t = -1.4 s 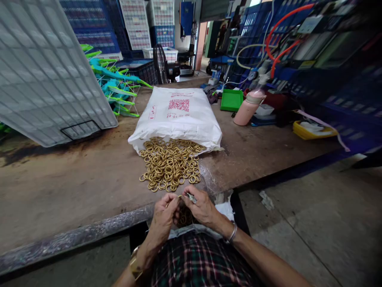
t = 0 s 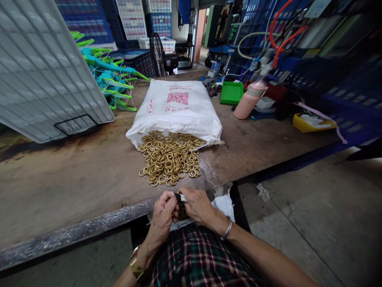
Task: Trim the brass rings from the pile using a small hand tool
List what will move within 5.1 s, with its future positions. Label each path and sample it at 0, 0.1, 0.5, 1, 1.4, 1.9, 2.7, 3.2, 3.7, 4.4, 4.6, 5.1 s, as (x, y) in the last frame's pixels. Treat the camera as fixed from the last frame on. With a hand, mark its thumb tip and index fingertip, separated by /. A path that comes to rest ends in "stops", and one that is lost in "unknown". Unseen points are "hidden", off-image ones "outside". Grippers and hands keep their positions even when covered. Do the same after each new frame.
small metal trimming tool: (181, 198) (182, 198) (192, 185) (197, 172) (201, 172) (184, 191) (185, 187) (184, 187) (179, 197) (200, 177) (195, 176) (197, 177)
handful of brass rings: (175, 212) (176, 212) (180, 213) (170, 215) (169, 211) (166, 207) (173, 209) (170, 211) (170, 210) (177, 224) (179, 219) hidden
brass ring: hidden hidden hidden hidden hidden (174, 195) (176, 193) (175, 194) (173, 196) (186, 211) hidden hidden
left hand: (178, 195)/(176, 202) (178, 197)/(175, 205) (184, 208)/(181, 219) (174, 196)/(175, 203) (173, 194)/(172, 200) (170, 188)/(171, 194) (176, 193)/(177, 197) (174, 194)/(173, 201) (172, 194)/(171, 202) (187, 208)/(187, 214) (183, 206)/(186, 208) (180, 207)/(182, 206)
right hand: (186, 200)/(180, 198) (186, 201)/(181, 198) (199, 191)/(193, 187) (197, 174)/(195, 171) (198, 171)/(194, 172) (176, 190)/(178, 196) (177, 187)/(182, 193) (176, 187)/(177, 194) (184, 201)/(177, 199) (200, 178)/(196, 174) (194, 177)/(194, 175) (198, 179)/(195, 175)

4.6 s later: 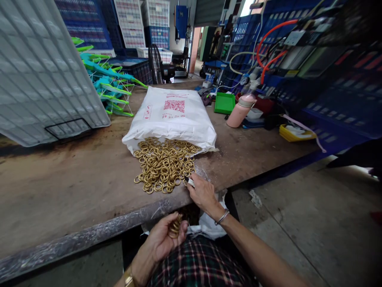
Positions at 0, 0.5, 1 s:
left hand: (179, 214)/(181, 216) (175, 215)/(178, 214) (177, 221)/(173, 215)

